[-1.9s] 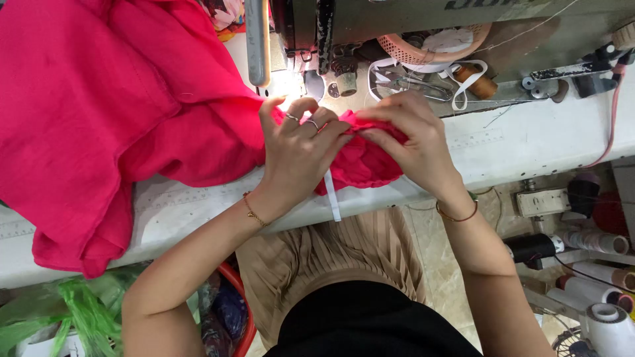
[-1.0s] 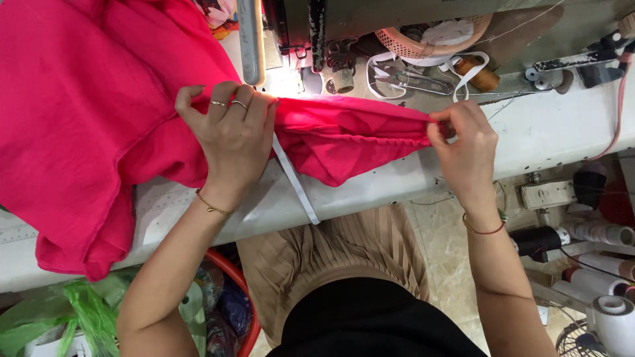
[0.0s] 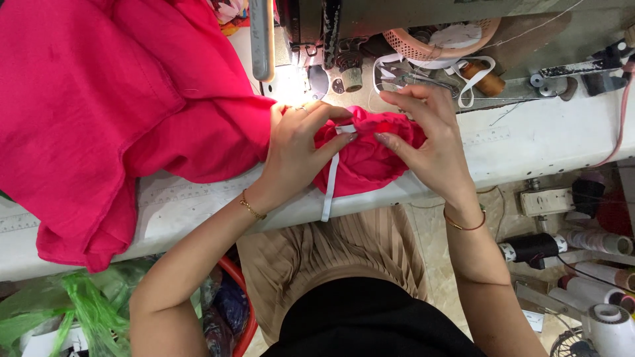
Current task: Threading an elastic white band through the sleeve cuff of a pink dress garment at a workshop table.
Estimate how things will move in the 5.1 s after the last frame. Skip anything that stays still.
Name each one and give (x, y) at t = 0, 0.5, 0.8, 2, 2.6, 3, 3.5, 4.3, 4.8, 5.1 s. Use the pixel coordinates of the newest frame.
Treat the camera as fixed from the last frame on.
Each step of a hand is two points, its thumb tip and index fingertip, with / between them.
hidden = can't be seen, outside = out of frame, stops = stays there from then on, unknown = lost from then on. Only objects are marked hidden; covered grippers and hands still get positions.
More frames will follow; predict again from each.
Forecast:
pink dress: (154, 111) (154, 112) (154, 111) (154, 109) (152, 107) (154, 107) (155, 109) (169, 108) (169, 110) (165, 114)
white elastic band: (332, 174) (359, 162) (364, 162) (392, 165) (398, 186) (400, 162) (399, 166) (399, 166) (450, 188) (440, 183)
thin metal threading pin: hidden hidden hidden hidden hidden hidden hidden (453, 92) (405, 115) hidden
left hand: (350, 137)/(348, 118) (349, 127)/(329, 90) (370, 138)/(358, 113) (367, 134)/(369, 94) (358, 125)/(365, 117) (365, 127)/(363, 104) (354, 167)/(371, 151) (324, 159)/(332, 153) (340, 174)/(346, 151) (374, 198)/(386, 184)
right hand: (381, 137)/(384, 97) (401, 108)/(404, 102) (398, 111)/(396, 108) (396, 107)/(393, 102) (384, 138)/(389, 126) (408, 105)/(417, 101) (432, 123)/(448, 117) (446, 101)/(449, 90) (413, 143)/(403, 128) (408, 148)/(411, 140)

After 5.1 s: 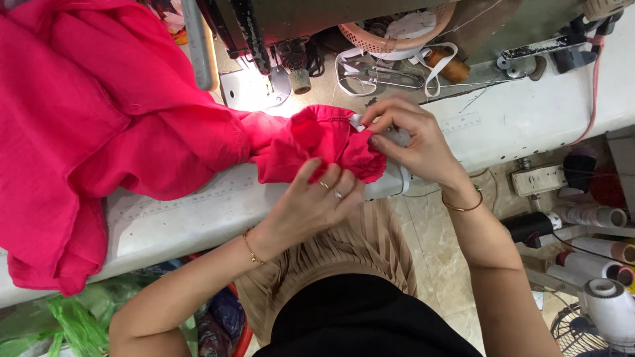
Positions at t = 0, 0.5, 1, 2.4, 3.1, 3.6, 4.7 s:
pink dress: (114, 131) (120, 124) (119, 130) (122, 128) (127, 131) (125, 134) (130, 135)
white elastic band: (404, 175) (396, 175) (391, 178) (367, 123) (365, 118) (363, 123) (396, 195)
left hand: (344, 195)/(353, 180) (310, 173)/(280, 137) (362, 172)/(354, 141) (339, 192)/(348, 165) (333, 195)/(342, 177) (330, 181)/(324, 171) (328, 170)/(321, 163)
right hand: (373, 141)/(374, 133) (376, 146)/(374, 139) (376, 158)/(373, 145) (386, 165)/(390, 158) (373, 177)/(372, 153) (399, 188)/(405, 179) (415, 194)/(425, 185)

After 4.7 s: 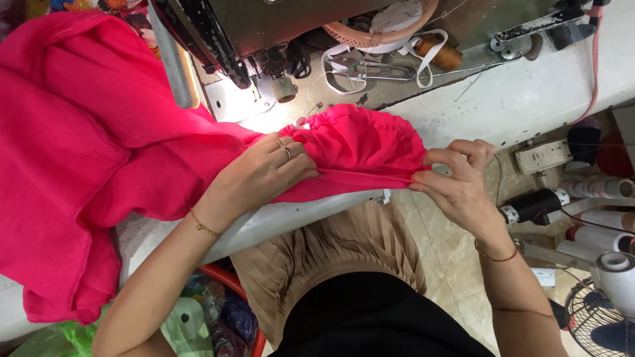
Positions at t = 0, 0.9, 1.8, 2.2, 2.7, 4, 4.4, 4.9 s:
white elastic band: (386, 195) (307, 141) (293, 155) (299, 162) (310, 160) (398, 168) (399, 161) (317, 130)
thin metal threading pin: (373, 112) (373, 112) (373, 112) (355, 128) (332, 149) (370, 161) stops
left hand: (315, 176)/(308, 169) (311, 201)/(320, 195) (288, 197)/(307, 191) (283, 219)/(290, 201) (261, 182)/(244, 160) (262, 168)/(260, 155) (265, 171)/(264, 147) (299, 136)/(290, 134)
right hand: (408, 192)/(417, 182) (340, 214)/(342, 197) (361, 199)/(355, 187) (294, 153)/(273, 138) (329, 162)/(323, 151) (369, 143)/(363, 136) (370, 135)/(363, 129) (353, 150)/(350, 135)

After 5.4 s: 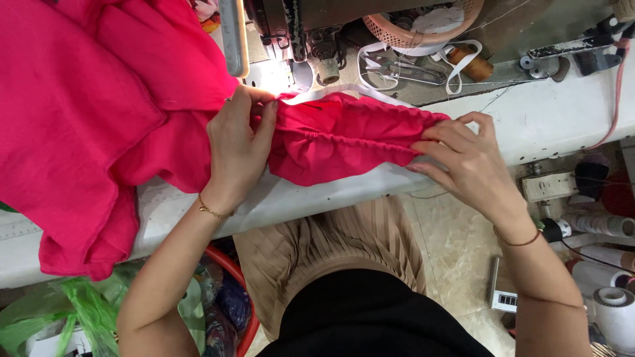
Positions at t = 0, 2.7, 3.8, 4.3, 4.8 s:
pink dress: (142, 119) (143, 117) (120, 128) (147, 131) (143, 133)
white elastic band: (352, 89) (356, 145) (326, 208) hidden hidden
left hand: (271, 104)/(264, 102) (24, 47)/(22, 53) (243, 133)/(234, 86) (171, 98)/(158, 98) (289, 219)/(284, 193)
right hand: (412, 169)/(417, 148) (363, 104)/(370, 104) (361, 118)/(365, 90) (384, 111)/(367, 97) (369, 120)/(368, 90)

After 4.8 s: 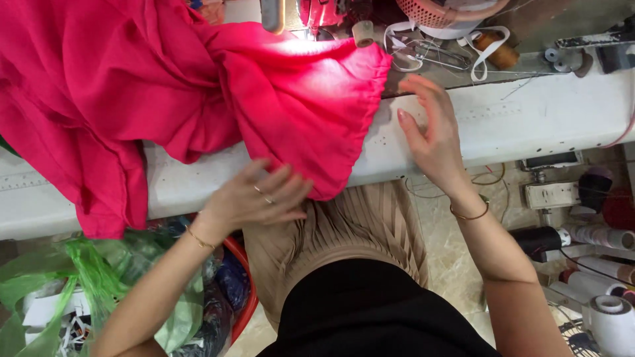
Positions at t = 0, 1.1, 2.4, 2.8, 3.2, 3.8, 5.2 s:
pink dress: (169, 94) (145, 88) (149, 91) (144, 95) (147, 92) stops
white elastic band: hidden (317, 156) (302, 148) (311, 161) (333, 157) (329, 158) (336, 150)
thin metal threading pin: hidden (321, 109) hidden hidden hidden (354, 113) (353, 104)
left hand: (305, 204)/(306, 177) (291, 108)/(261, 74) (285, 84)/(276, 82) (290, 92)/(283, 92) (314, 103)/(308, 96) (316, 103)/(315, 100) (325, 99)/(320, 96)
right hand: (402, 114)/(406, 82) (355, 163)/(359, 144) (344, 125)/(343, 108) (333, 99)/(335, 100) (344, 90)/(346, 86) (342, 108)/(338, 96) (355, 90)/(353, 81)

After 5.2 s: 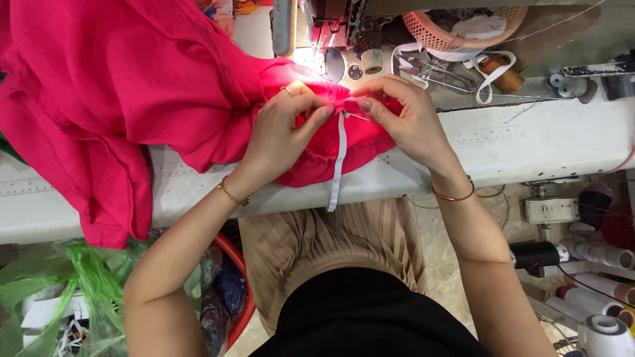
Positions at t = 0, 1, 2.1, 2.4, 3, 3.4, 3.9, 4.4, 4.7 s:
white elastic band: (340, 161) (338, 163) (344, 166) (362, 184) (408, 104) (333, 167) (319, 160) (334, 166) (334, 169)
left hand: (330, 112)/(325, 109) (331, 107)/(324, 116) (327, 112)/(322, 110) (329, 117)/(324, 114) (323, 129)/(316, 125) (325, 122)/(322, 117) (314, 117)/(313, 96) (331, 131)/(331, 110) (330, 134)/(329, 109)
right hand: (359, 103)/(357, 94) (334, 143)/(353, 122) (336, 141)/(349, 121) (354, 127)/(360, 125) (427, 96)/(432, 103) (351, 172)/(347, 163) (398, 129)/(399, 118) (363, 141)/(368, 120) (366, 131)/(368, 127)

